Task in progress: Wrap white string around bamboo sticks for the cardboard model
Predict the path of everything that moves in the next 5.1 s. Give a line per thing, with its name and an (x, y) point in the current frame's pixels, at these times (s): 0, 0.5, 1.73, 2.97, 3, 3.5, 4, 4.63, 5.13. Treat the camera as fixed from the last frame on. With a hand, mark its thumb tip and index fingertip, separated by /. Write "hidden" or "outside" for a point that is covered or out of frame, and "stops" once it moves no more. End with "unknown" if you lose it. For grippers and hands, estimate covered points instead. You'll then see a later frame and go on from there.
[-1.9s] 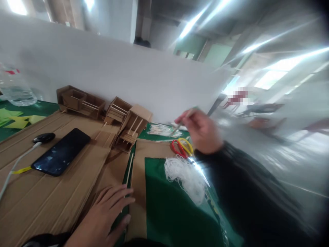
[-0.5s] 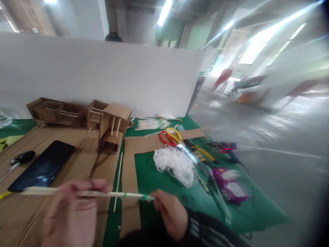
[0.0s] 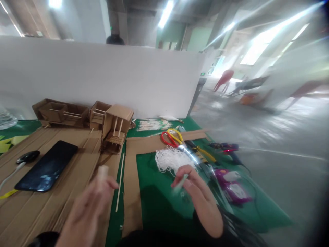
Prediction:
bamboo chopstick: (106, 199) (125, 206) hidden (139, 186) stops
bamboo chopstick: (106, 198) (125, 204) (151, 166) stops
clear and green plastic chopstick wrapper: (181, 185) (247, 209) (151, 187) (145, 187) (145, 186) (144, 180) hidden hidden hidden
right hand: (183, 176)/(177, 179) (232, 198)/(236, 201) (144, 171)/(131, 173) unknown

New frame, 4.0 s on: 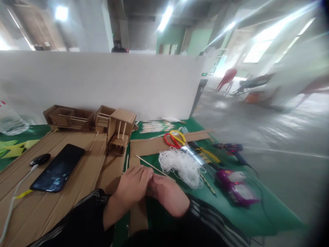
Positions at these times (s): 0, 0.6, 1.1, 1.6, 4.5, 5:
left hand: (148, 175)/(150, 175) (56, 112)/(59, 114) (72, 112)/(65, 113) (66, 106)/(63, 104) (76, 106)/(76, 103) (75, 112)/(74, 110)
right hand: (152, 178)/(145, 178) (154, 179)/(142, 179) (154, 175)/(143, 173) (156, 176)/(146, 173) (158, 167)/(148, 168) (158, 166)/(148, 167)

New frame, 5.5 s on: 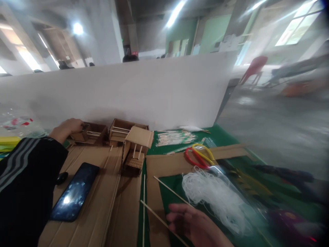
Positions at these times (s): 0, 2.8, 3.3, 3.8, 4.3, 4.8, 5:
bundle of white string: (216, 197) (233, 200) (222, 200) (231, 198) (217, 197) (227, 202) (228, 203)
left hand: (89, 123)/(88, 120) (175, 171)/(168, 163) (210, 217)/(195, 187) (199, 220)/(194, 201) (183, 203)/(185, 194) (177, 200)/(181, 195) (174, 194)/(181, 196)
right hand: (186, 211)/(171, 208) (251, 191)/(235, 186) unknown

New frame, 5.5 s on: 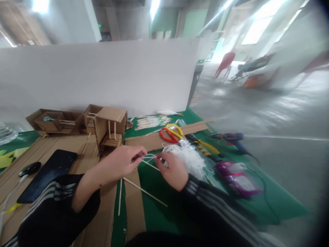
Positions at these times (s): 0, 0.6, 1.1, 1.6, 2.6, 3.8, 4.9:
left hand: (143, 158)/(149, 157) (146, 162)/(151, 154) (152, 165)/(151, 158) (154, 165)/(151, 162) (149, 163)/(148, 164) (157, 169)/(160, 157) (156, 159)/(155, 154)
right hand: (156, 158)/(154, 160) (159, 155)/(157, 158) (161, 154)/(159, 157) (157, 162)/(152, 163) (158, 164)/(157, 167) (161, 155)/(159, 159) (163, 154)/(162, 158)

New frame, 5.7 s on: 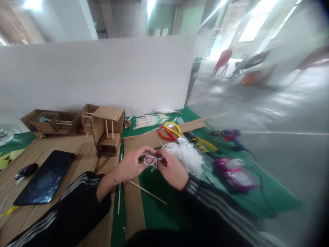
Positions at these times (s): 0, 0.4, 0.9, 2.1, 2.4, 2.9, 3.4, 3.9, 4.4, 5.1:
bamboo chopstick: (144, 190) (144, 190) (144, 190) (140, 189) (142, 173) (138, 166) (136, 161) (141, 153) (169, 158) (173, 159)
left hand: (154, 160)/(155, 153) (140, 148)/(145, 148) (142, 151)/(150, 150) (121, 180)/(124, 174) (119, 173)/(120, 175) (112, 168)/(114, 169) (109, 162)/(111, 158) (117, 161)/(119, 157) (146, 168)/(142, 168) (144, 170)/(146, 169)
right hand: (157, 160)/(153, 154) (157, 158)/(154, 158) (156, 157)/(155, 160) (148, 172)/(148, 177) (155, 159)/(156, 166) (161, 158)/(161, 164) (160, 158)/(164, 164) (168, 149)/(165, 154) (149, 164)/(148, 170) (148, 166)/(148, 175)

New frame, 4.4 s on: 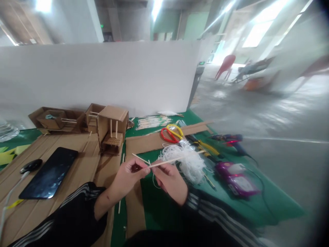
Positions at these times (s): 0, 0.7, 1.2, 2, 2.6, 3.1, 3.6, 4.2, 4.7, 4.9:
bamboo chopstick: (172, 160) (176, 161) (178, 161) (181, 164) (174, 160) (169, 162) (163, 162) (162, 167) (156, 174) (156, 174)
left hand: (148, 169)/(145, 168) (146, 170)/(148, 170) (145, 168)/(147, 168) (146, 172)/(147, 169) (140, 166)/(142, 167) (139, 165)/(142, 165) (136, 161)/(138, 160) (141, 168)/(143, 167) (145, 174)/(145, 165) (146, 175)/(142, 164)
right hand: (152, 165)/(150, 170) (151, 167)/(150, 175) (153, 166)/(149, 173) (153, 166)/(148, 174) (169, 159)/(168, 154) (187, 158)/(186, 159) (166, 162)/(164, 166) (163, 164)/(161, 169) (151, 175)/(146, 172) (151, 175)/(144, 174)

